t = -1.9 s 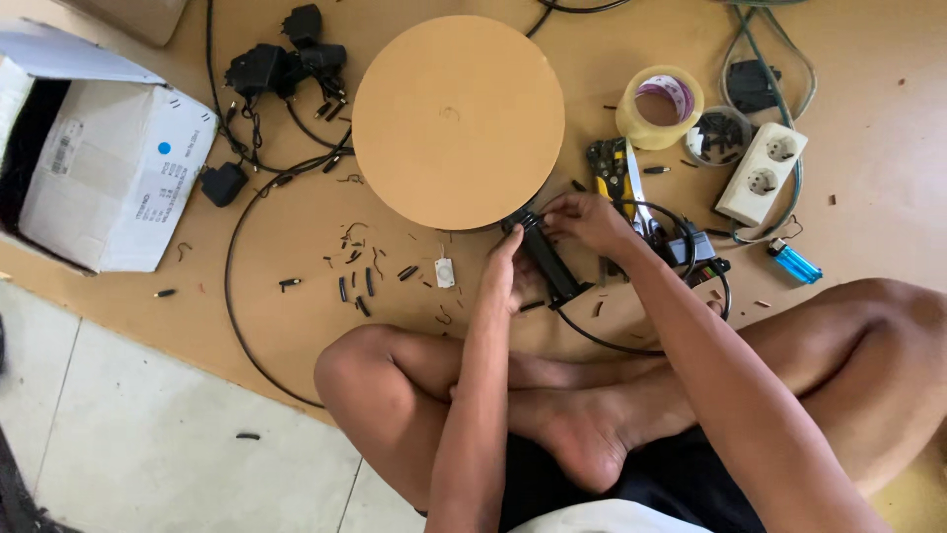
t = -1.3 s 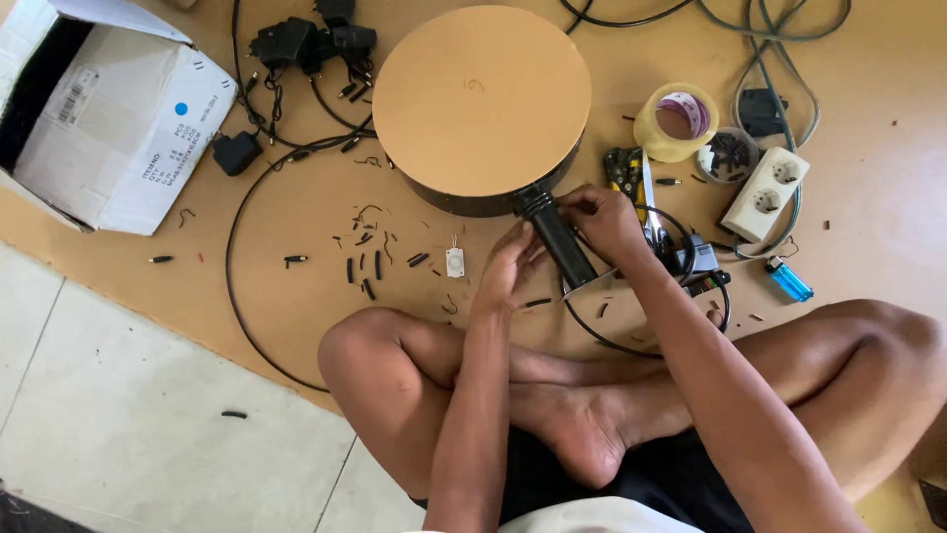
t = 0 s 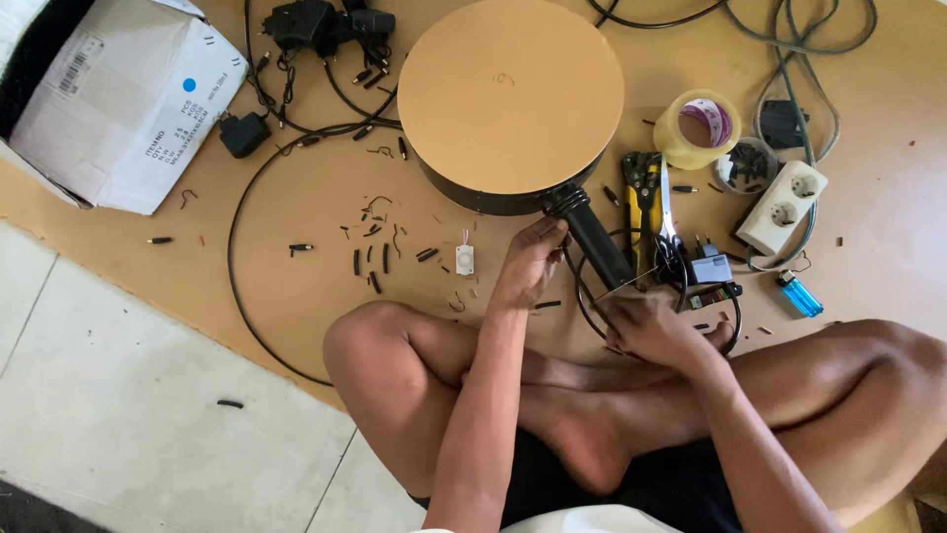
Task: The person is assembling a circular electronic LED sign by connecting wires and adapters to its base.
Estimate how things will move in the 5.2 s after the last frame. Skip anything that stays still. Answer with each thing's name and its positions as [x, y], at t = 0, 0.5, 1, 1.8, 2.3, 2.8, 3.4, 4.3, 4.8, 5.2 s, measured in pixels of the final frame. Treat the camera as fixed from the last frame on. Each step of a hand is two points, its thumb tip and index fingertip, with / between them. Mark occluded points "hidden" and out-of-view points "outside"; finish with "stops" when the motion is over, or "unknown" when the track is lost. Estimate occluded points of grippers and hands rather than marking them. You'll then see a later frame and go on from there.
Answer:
thick black sign power cable: [589, 318] [595, 337] [606, 347] [603, 347] [597, 355] [604, 355] [607, 350] [596, 347] stops
left hand: [567, 223]/[569, 222] [564, 235]/[564, 232] [561, 252]/[549, 228] [533, 249]/[531, 224] [538, 248]/[532, 224] [543, 246]/[532, 225] [550, 244]/[544, 239] [544, 242]/[535, 244] [540, 248]/[520, 242] [539, 247]/[524, 247]
right hand: [614, 319]/[611, 313] [595, 294]/[595, 298] [611, 243]/[590, 232] [588, 249]/[573, 246] [606, 232]/[592, 212] [571, 237]/[566, 246] [587, 220]/[585, 222] [569, 217]/[564, 211] [514, 230]/[550, 232] [509, 232]/[534, 238]

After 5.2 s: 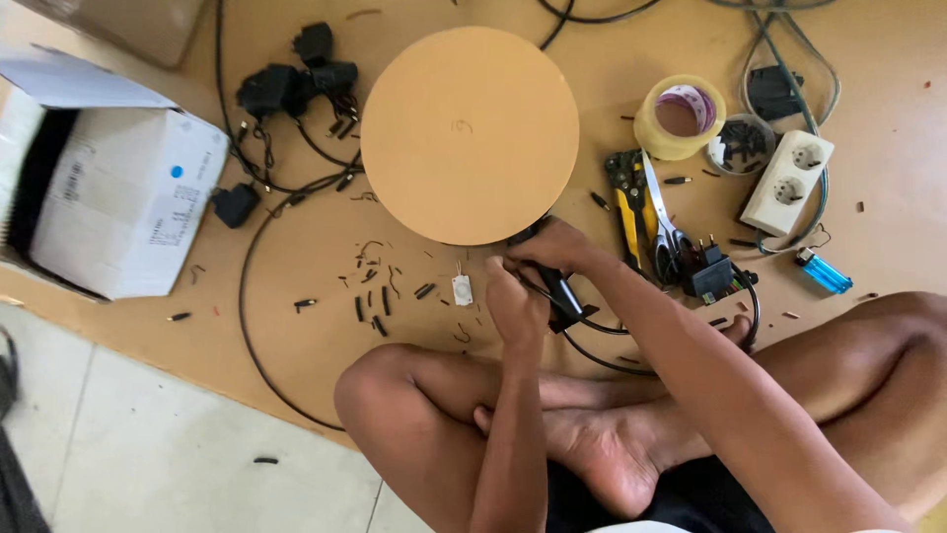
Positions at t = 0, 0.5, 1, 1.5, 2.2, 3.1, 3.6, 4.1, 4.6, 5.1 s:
round LED sign with tan face and black bracket: [469, 138] [473, 137] [473, 139] [472, 143] [479, 140] [480, 138] [494, 138] [496, 139] [491, 140] [485, 141]
thick black sign power cable: [599, 361] [602, 370] [601, 367] [605, 371] [606, 366] [611, 365] [618, 366] stops
left hand: [526, 267]/[513, 268] [526, 268]/[516, 267] [526, 263]/[515, 267] [534, 271]/[524, 270] [530, 244]/[531, 252] [522, 251]/[535, 258] [526, 250]/[546, 261] [528, 246]/[546, 256] [524, 252]/[538, 252] [533, 250]/[545, 249]
right hand: [494, 257]/[525, 254] [510, 262]/[522, 254] [511, 245]/[534, 265] [520, 286]/[535, 276] [563, 236]/[559, 260] [560, 239]/[557, 232] [561, 246]/[552, 235] [564, 239]/[553, 227] [560, 245]/[562, 238] [550, 278]/[553, 249]

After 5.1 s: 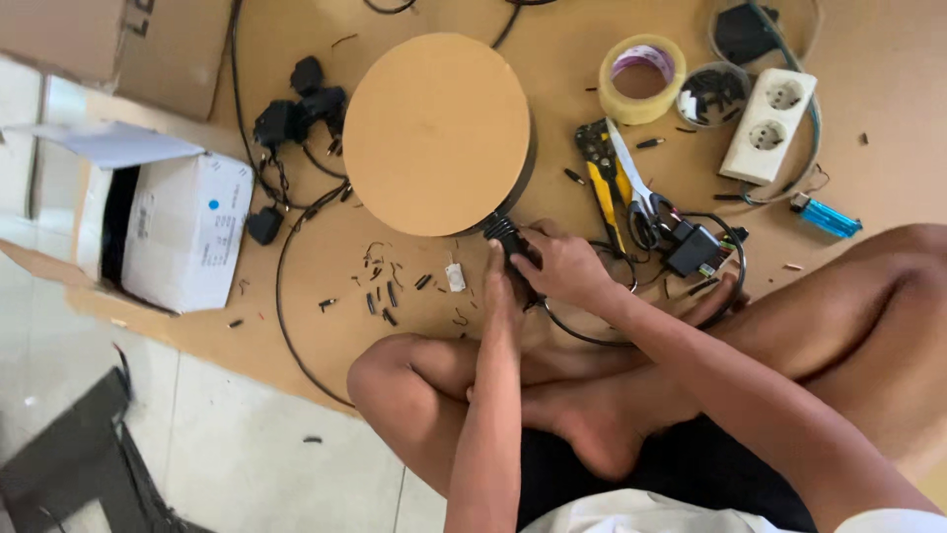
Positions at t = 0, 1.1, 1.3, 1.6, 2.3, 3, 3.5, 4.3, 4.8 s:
round LED sign with tan face and black bracket: [440, 139] [441, 135] [441, 134] [440, 135] [438, 134] [434, 168] [443, 180] [454, 170] [455, 165]
thick black sign power cable: [587, 339] [592, 340] [591, 337] [591, 340] [592, 338] [571, 336] [523, 313] [588, 374] [593, 373]
black plug-in power adapter: [691, 250] [691, 250] [691, 250] [691, 250] [691, 250] [691, 250] [649, 276] [591, 300] [606, 302]
left hand: [499, 232]/[518, 231] [495, 226]/[511, 225] [486, 233]/[515, 225] [485, 234]/[519, 221] [495, 227]/[506, 226] [489, 220]/[499, 227] [498, 221]/[509, 227] [516, 220]/[526, 222] [523, 219]/[529, 221]
right hand: [516, 256]/[519, 229] [522, 286]/[521, 224] [525, 283]/[522, 223] [519, 284]/[518, 224] [542, 253]/[536, 231] [589, 288]/[583, 265] [529, 343]/[529, 309] [564, 226]/[549, 209] [534, 261]/[529, 254]

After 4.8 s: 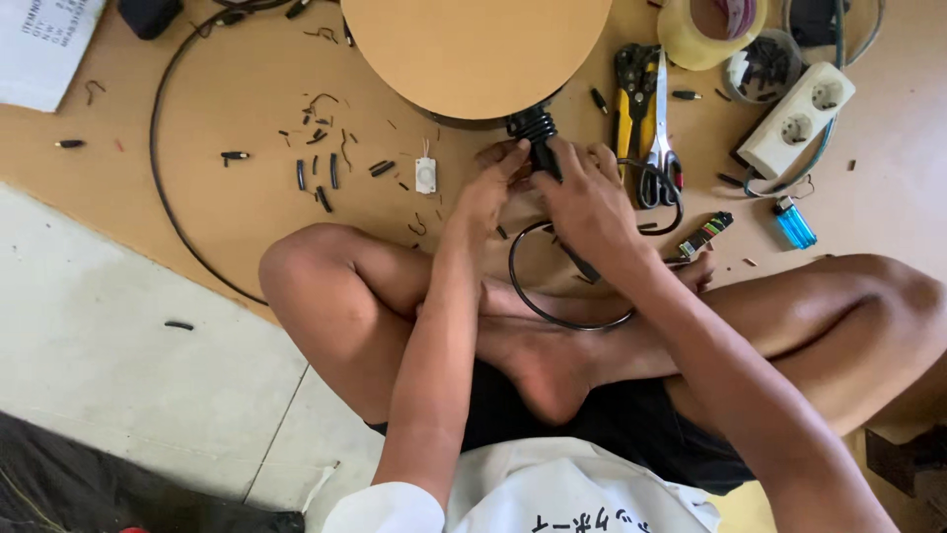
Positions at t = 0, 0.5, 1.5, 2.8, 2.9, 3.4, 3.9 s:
left hand: [539, 135]/[532, 141] [538, 133]/[531, 142] [521, 163]/[507, 116] [523, 153]/[517, 128] [522, 151]/[516, 129] [517, 151]/[515, 128] [534, 147]/[530, 112]
right hand: [543, 189]/[541, 180] [539, 160]/[551, 154] [544, 134]/[556, 129] [547, 136]/[561, 129] [548, 137]/[563, 126] [553, 132]/[562, 126] [555, 127]/[564, 107]

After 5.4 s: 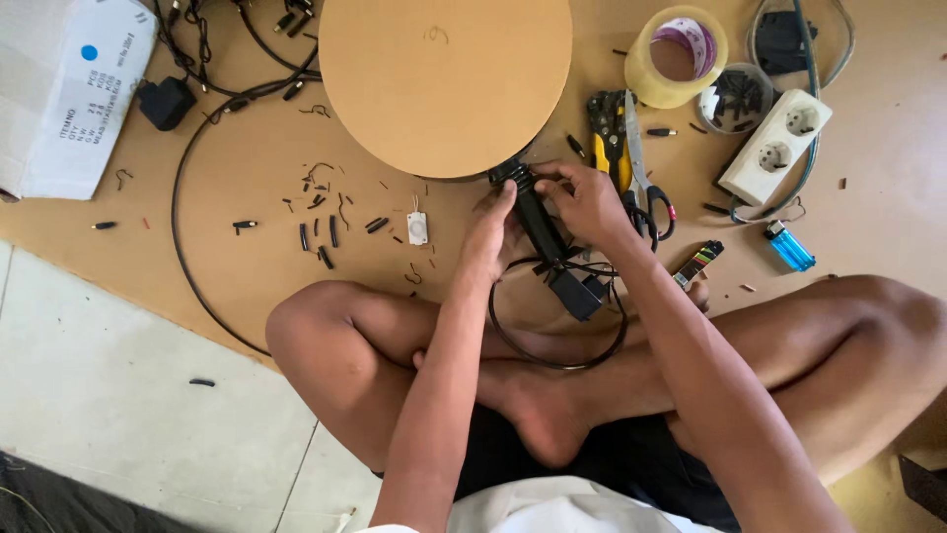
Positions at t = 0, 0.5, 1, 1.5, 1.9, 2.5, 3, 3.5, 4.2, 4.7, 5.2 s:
round LED sign with tan face and black bracket: [445, 65] [446, 64] [448, 60] [446, 58] [440, 55] [429, 48] [428, 47] [425, 53] [434, 51] [430, 50] [445, 52]
thick black sign power cable: [553, 366] [555, 366] [556, 370] [553, 367] [548, 368] [546, 380] [561, 393] [562, 389] [570, 392] [584, 408] [583, 445]
left hand: [507, 187]/[513, 189] [515, 179]/[520, 185] [522, 180]/[527, 190] [508, 194]/[511, 198] [505, 193]/[515, 192] [501, 190]/[514, 189] [500, 183]/[516, 178] [502, 188]/[517, 188] [509, 189]/[512, 209] [511, 187]/[512, 212] [519, 199]/[523, 194]
right hand: [539, 180]/[533, 169] [539, 181]/[530, 171] [541, 182]/[532, 172] [536, 181]/[535, 170] [538, 182]/[535, 180] [531, 174]/[534, 169] [536, 178]/[530, 173] [518, 215]/[521, 182] [558, 192]/[550, 189] [540, 253]/[542, 237] [507, 307]/[502, 285]

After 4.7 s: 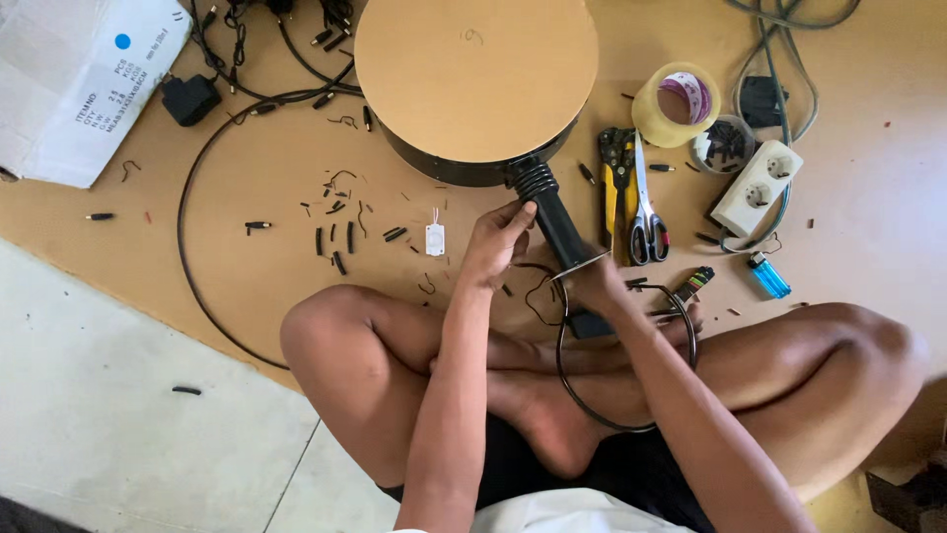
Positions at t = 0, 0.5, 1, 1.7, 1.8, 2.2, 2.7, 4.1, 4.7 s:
thick black sign power cable: [595, 416] [591, 454] [611, 443] [665, 374] [666, 369] [668, 361] [664, 361] [584, 401] [584, 397]
left hand: [538, 201]/[535, 225] [536, 215]/[537, 213] [531, 220]/[529, 219] [519, 221]/[512, 212] [518, 230]/[501, 204] [520, 228]/[505, 191] [519, 225]/[509, 197] [528, 211]/[509, 209] [529, 211]/[546, 222]
right hand: [551, 269]/[552, 254] [516, 319]/[511, 298] [522, 283]/[526, 281] [568, 233]/[574, 259] [572, 228]/[577, 250] [581, 222]/[569, 231] [585, 215]/[581, 236] [542, 203]/[549, 209] [541, 204]/[547, 209]

